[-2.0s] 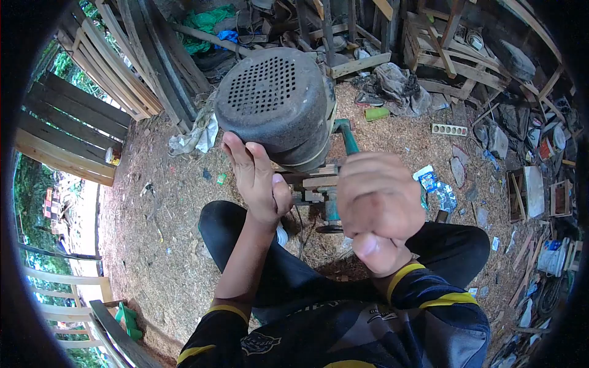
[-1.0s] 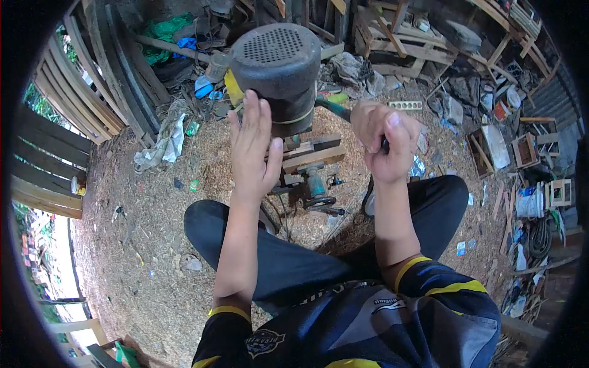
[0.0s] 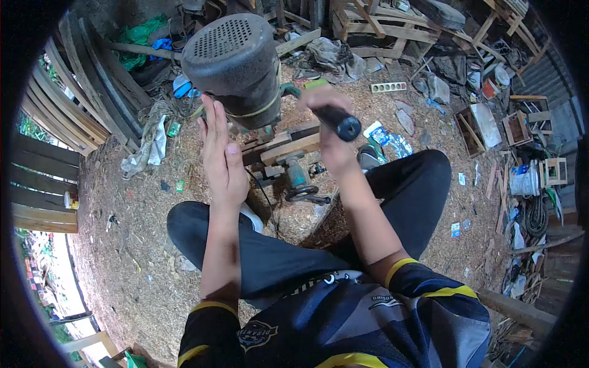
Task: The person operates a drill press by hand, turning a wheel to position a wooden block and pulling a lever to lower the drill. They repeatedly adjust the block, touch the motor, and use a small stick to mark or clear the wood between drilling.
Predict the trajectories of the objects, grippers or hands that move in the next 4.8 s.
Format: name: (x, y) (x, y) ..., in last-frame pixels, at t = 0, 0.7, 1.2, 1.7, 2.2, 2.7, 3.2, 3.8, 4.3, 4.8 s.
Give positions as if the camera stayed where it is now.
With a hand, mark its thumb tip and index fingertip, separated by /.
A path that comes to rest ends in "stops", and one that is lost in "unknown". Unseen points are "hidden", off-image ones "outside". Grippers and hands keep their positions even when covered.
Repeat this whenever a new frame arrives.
green drill feed lever with black grip: (324, 111) (281, 17) (240, 61) (240, 61) (240, 61) (240, 61) (240, 61) (240, 61) hidden hidden
gray drill press motor head: (234, 68) (229, 55) (235, 57) stops
left hand: (233, 141)/(219, 98) (245, 204)/(245, 143) (217, 199)/(242, 154) (197, 192)/(227, 153) (190, 190)/(222, 152) (187, 191)/(219, 153) (197, 184)/(220, 158) (282, 188)/(287, 174) (272, 168)/(274, 155) (258, 146)/(265, 127)
right hand: (329, 123)/(309, 104) (277, 23)/(278, 21) (330, 161)/(332, 162) (310, 200)/(320, 196) (310, 200)/(317, 199) (308, 200)/(323, 201) (311, 202)/(322, 199) outside/(297, 5) outside outside

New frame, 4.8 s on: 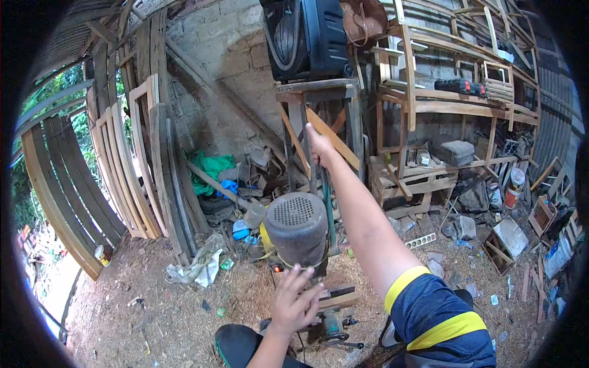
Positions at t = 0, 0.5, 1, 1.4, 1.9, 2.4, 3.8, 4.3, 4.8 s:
green drill feed lever with black grip: (326, 184) (340, 201) (342, 236) (350, 265) (344, 266) (336, 242) (342, 261) (319, 274) (323, 264)
gray drill press motor head: (297, 230) (302, 234) (304, 235) (302, 240) (301, 242) (302, 239) (301, 243) (294, 253) (298, 253)
left hand: (314, 296)/(321, 286) (307, 230)/(298, 209) (301, 238)/(293, 215) (308, 255)/(286, 233) (309, 283)/(299, 258) (305, 285)/(293, 260) (299, 293)/(294, 268) (289, 300)/(286, 276) (301, 292)/(294, 266)
right hand: (308, 124)/(312, 145) (319, 140)/(317, 156) (330, 178)/(327, 192) (329, 176)/(335, 196) (334, 177)/(337, 194) (338, 190)/(341, 211) (356, 280)/(360, 285) (354, 265)/(353, 263) (358, 236)/(342, 247)

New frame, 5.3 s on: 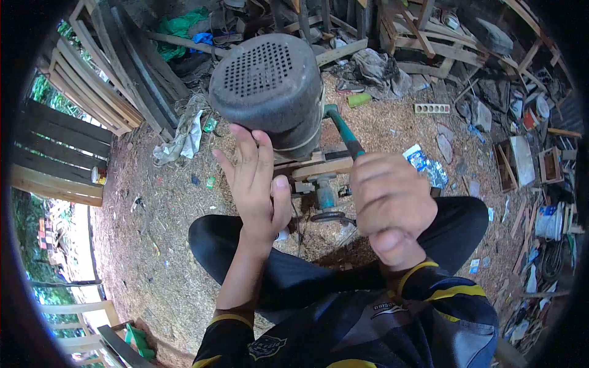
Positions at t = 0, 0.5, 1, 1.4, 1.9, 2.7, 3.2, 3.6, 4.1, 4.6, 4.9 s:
green drill feed lever with black grip: (350, 140) (358, 147) (327, 56) (326, 81) stops
gray drill press motor head: (269, 94) (240, 143) (264, 85) (264, 96) stops
left hand: (279, 177)/(260, 128) (268, 190)/(279, 171) (262, 209)/(273, 200) (286, 225)/(287, 212) (292, 228)/(292, 206) (287, 234)/(286, 210) (284, 231)/(280, 211) (286, 231)/(284, 210) (288, 229)/(287, 209) (290, 228)/(287, 209) (293, 231)/(290, 211)
right hand: (375, 245)/(365, 223) (344, 139)/(341, 115) (319, 41)/(323, 32) (367, 187)/(371, 183) (340, 218)/(349, 222) (337, 219)/(347, 223) (345, 203)/(353, 202) (345, 191)/(355, 192) (352, 187)/(353, 189) (350, 186)/(352, 187) (351, 186)/(348, 189)

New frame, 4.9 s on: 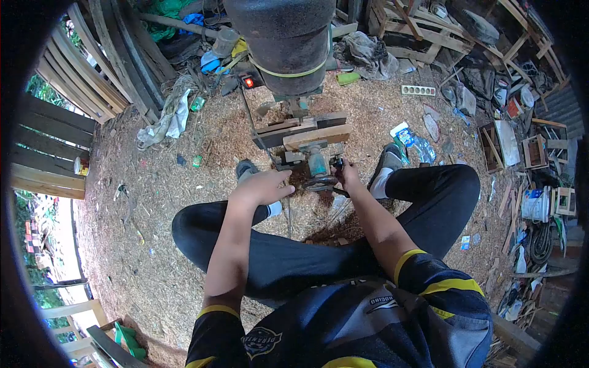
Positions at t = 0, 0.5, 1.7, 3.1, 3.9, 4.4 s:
green drill feed lever with black grip: (331, 38) (331, 38) outside (384, 6) outside (387, 14)
gray drill press motor head: (283, 40) (283, 40) (280, 16) (301, 13) outside (302, 9)
left hand: (293, 190)/(288, 172) (309, 174)/(312, 158) (308, 138)/(314, 112) (300, 92)/(281, 48) (293, 94)/(277, 53) (293, 103)/(283, 59)
right hand: (343, 156)/(340, 160) (360, 129)/(363, 128) outside outside outside (409, 85)/(400, 92)

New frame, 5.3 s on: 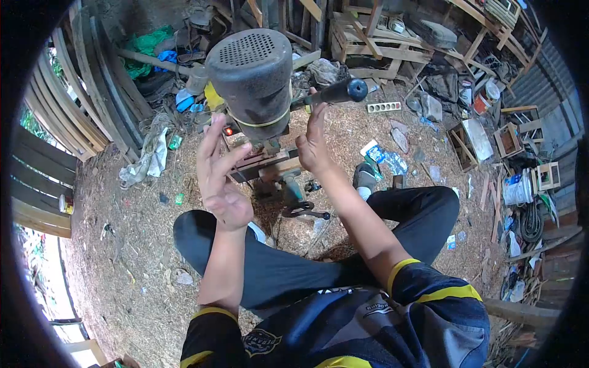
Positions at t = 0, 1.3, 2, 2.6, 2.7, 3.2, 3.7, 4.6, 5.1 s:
green drill feed lever with black grip: (327, 95) (289, 84) (289, 84) (289, 84) (289, 84) (289, 84) outside outside (422, 44)
left hand: (204, 210)/(249, 143) (204, 180)/(244, 146) (200, 184)/(240, 150) (196, 174)/(230, 157) (224, 166)/(235, 160) (285, 210)/(290, 197) (293, 211)/(296, 193) (274, 161)/(270, 129) (263, 150)/(250, 114)
right hand: (297, 136)/(319, 100) (309, 214)/(316, 218) (305, 217)/(317, 218) (306, 217)/(315, 218) (309, 216)/(315, 221) (312, 75)/(313, 84) outside outside outside/(306, 7)

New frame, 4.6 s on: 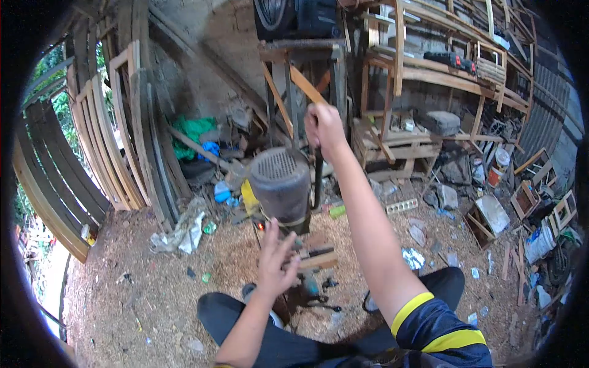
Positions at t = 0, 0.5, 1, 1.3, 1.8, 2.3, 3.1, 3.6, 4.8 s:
green drill feed lever with black grip: (318, 166) (336, 209) (343, 209) (335, 194) (326, 181) (326, 199) (317, 213) (309, 187) hidden
left hand: (296, 256)/(294, 233) (288, 248)/(281, 222) (292, 245)/(284, 219) (293, 242)/(281, 214) (288, 233)/(270, 208) (287, 239)/(272, 210) (270, 247)/(278, 233) (267, 254)/(280, 242) (225, 252)/(240, 235)
right hand: (312, 109)/(314, 125) (316, 129)/(319, 147) (319, 133)/(318, 150) (323, 131)/(322, 150) (324, 150)/(320, 161) (340, 202)/(337, 208) (344, 228)/(343, 197) (316, 201)/(326, 179) (322, 301)/(317, 309)

